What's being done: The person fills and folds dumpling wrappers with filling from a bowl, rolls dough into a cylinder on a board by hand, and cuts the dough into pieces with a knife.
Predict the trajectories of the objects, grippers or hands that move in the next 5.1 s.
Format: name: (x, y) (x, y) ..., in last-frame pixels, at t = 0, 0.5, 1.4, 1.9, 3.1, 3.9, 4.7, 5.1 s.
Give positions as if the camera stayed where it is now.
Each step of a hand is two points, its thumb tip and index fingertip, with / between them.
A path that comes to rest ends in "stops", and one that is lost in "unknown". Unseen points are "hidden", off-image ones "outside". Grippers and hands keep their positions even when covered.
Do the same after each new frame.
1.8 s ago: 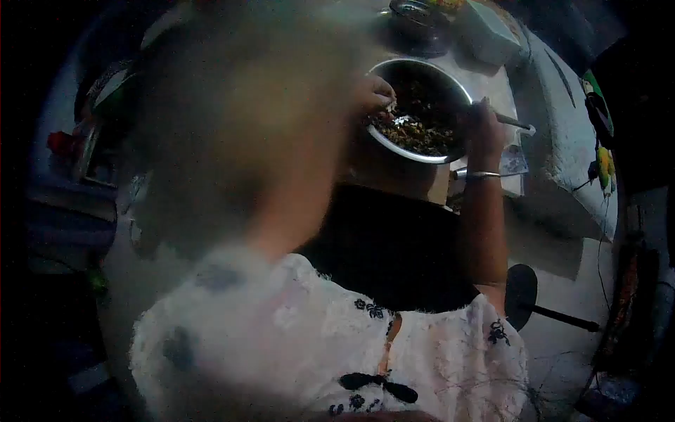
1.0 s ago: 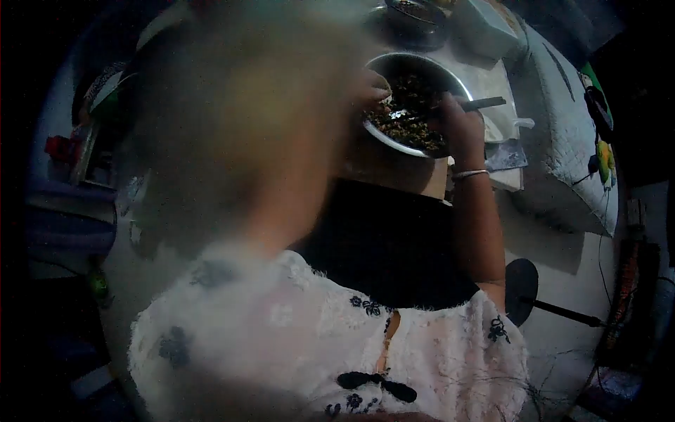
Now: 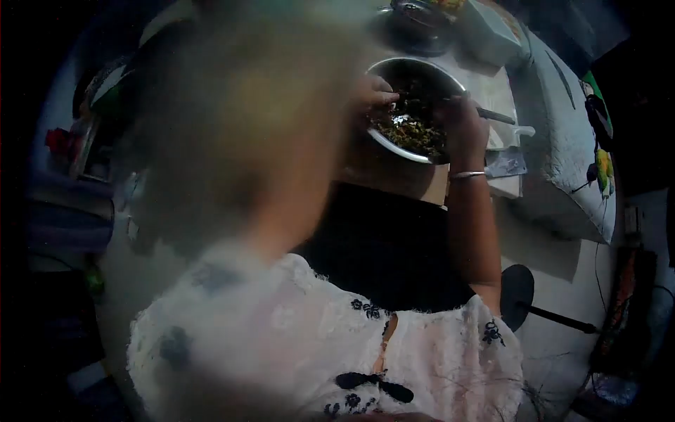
pair of dark chopsticks: (454, 107) (435, 122) (406, 138) stops
pale dumpling wrapper: (386, 100) (386, 102) (391, 101) (392, 102) (396, 97) (397, 95) (402, 105) (406, 100)
left hand: (396, 96)/(389, 95) (393, 97)/(394, 96) (393, 85)/(391, 94) (395, 92)/(393, 95) (397, 106)/(407, 83) (396, 96)/(405, 73) (406, 114)/(416, 81) (401, 107)/(403, 92)
right hand: (459, 96)/(450, 100) (435, 119)/(436, 117) (394, 106)/(399, 100) (401, 103)/(403, 99) (404, 99)/(406, 94) (400, 99)/(403, 92) (409, 106)/(412, 102) (408, 102)/(414, 83)

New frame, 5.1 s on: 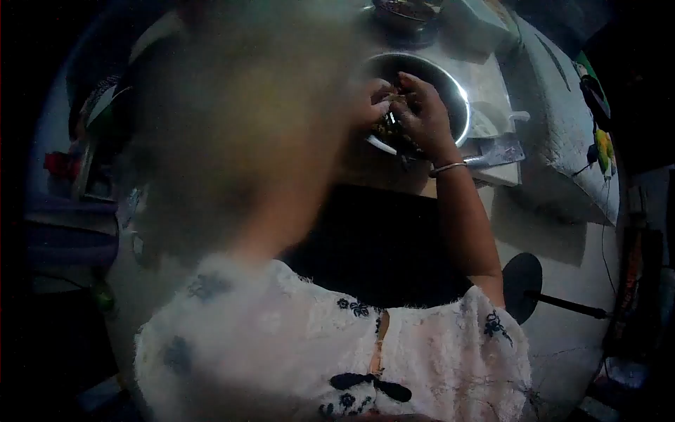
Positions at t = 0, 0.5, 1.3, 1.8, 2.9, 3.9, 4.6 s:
right hand: (395, 100)/(400, 80) (402, 99)/(408, 90) (401, 101)/(404, 93) (407, 97)/(411, 93) (402, 106)/(403, 93) stops

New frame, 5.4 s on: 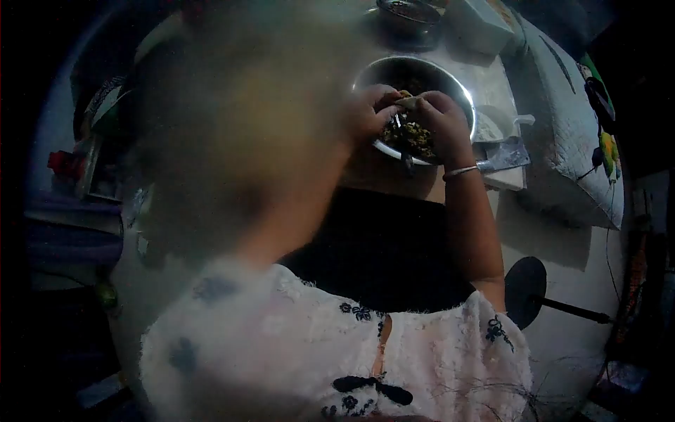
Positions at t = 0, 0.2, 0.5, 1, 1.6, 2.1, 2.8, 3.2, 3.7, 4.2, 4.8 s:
left hand: (398, 110)/(397, 95) (397, 109)/(397, 98) (400, 106)/(398, 98) (399, 107)/(400, 100) (393, 104)/(392, 97) (385, 94)/(387, 81) (393, 106)/(392, 100) stops
right hand: (420, 101)/(416, 99) (419, 100)/(415, 99) (418, 102)/(414, 101) (416, 102)/(413, 102) (420, 102)/(416, 101) (426, 99)/(420, 100) (416, 104)/(414, 102) (415, 104)/(415, 102) (411, 106)/(410, 102) stops

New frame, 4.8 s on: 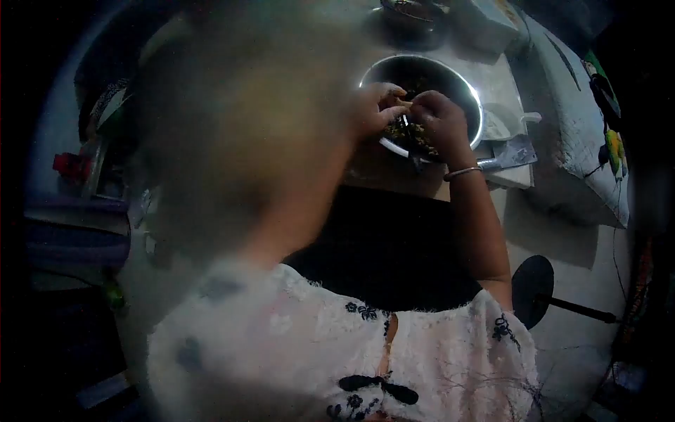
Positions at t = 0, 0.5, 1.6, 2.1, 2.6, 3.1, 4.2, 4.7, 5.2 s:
pair of dark chopsticks: (410, 140) (410, 140) (410, 140) (410, 140) (410, 140) (410, 140) (410, 140) (411, 131) (433, 105)
left hand: (402, 107)/(401, 101) (401, 107)/(399, 101) (400, 101)/(398, 97) (400, 107)/(398, 103) (402, 105)/(400, 102) (339, 78)/(332, 77) (327, 139)/(322, 120) (321, 101)/(319, 95) (361, 81)/(361, 74)
right hand: (413, 108)/(415, 103) (411, 108)/(414, 101) (416, 103)/(415, 100) (412, 110)/(414, 106) (420, 101)/(418, 97) (423, 98)/(419, 98) (421, 102)/(422, 101) (421, 134)/(408, 129) (428, 99)/(432, 100)

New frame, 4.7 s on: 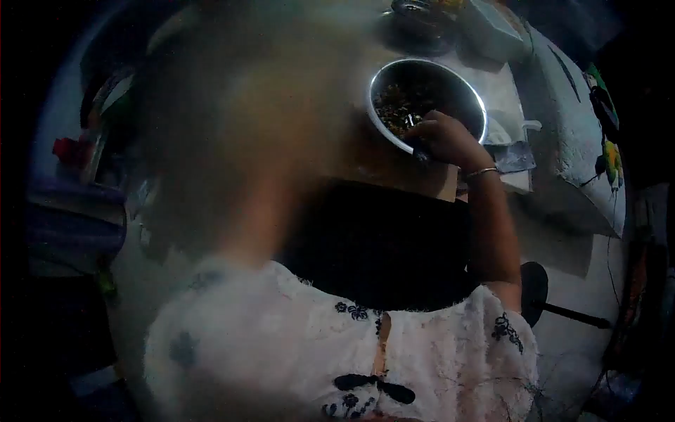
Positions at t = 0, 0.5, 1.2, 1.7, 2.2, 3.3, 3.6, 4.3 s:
pair of dark chopsticks: (416, 135) (439, 108) (460, 113) (448, 115) (468, 119) (457, 115) (434, 130) (449, 132)
left hand: (326, 101)/(324, 96) (368, 82)/(368, 76) (367, 82)/(370, 79) (369, 82)/(370, 80) (368, 83)/(368, 79) (384, 90)/(396, 74) (387, 84)/(396, 72) (380, 88)/(399, 72)
right hand: (426, 138)/(413, 133) (435, 103)/(438, 104) (469, 103)/(472, 107) (453, 105)/(451, 106) (477, 110)/(470, 111) (474, 104)/(465, 107) (437, 122)/(440, 117) (461, 122)/(458, 121)

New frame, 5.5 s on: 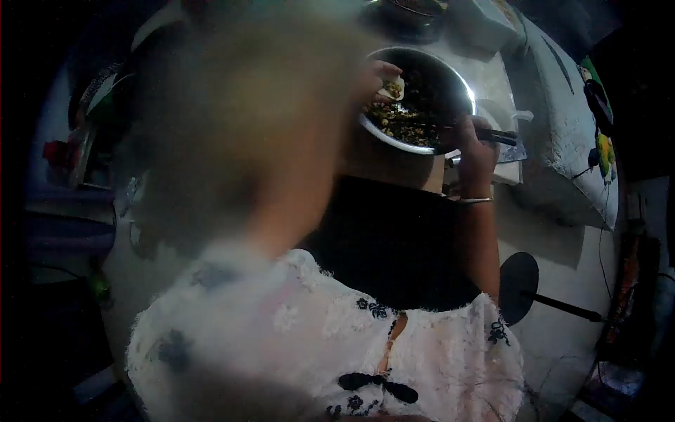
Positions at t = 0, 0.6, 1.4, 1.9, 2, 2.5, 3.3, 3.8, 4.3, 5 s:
pair of dark chopsticks: (454, 128) (471, 110) (465, 107) (454, 125) (433, 130) (403, 127) stops
left hand: (384, 86)/(398, 70) (384, 85)/(402, 70) (399, 88)/(402, 83) (398, 87)/(403, 81) (397, 83)/(402, 77) (395, 84)/(402, 76) (401, 88)/(404, 81) (397, 91)/(407, 82) (404, 101)/(412, 76) (398, 92)/(410, 60)
right hand: (465, 116)/(461, 123) (490, 107)/(483, 108) (475, 103)/(476, 105) (462, 117)/(463, 115) (438, 132)/(439, 123) (423, 117)/(420, 104) (408, 99)/(407, 91) (407, 102)/(405, 97) (409, 99)/(413, 94) (408, 98)/(407, 93)

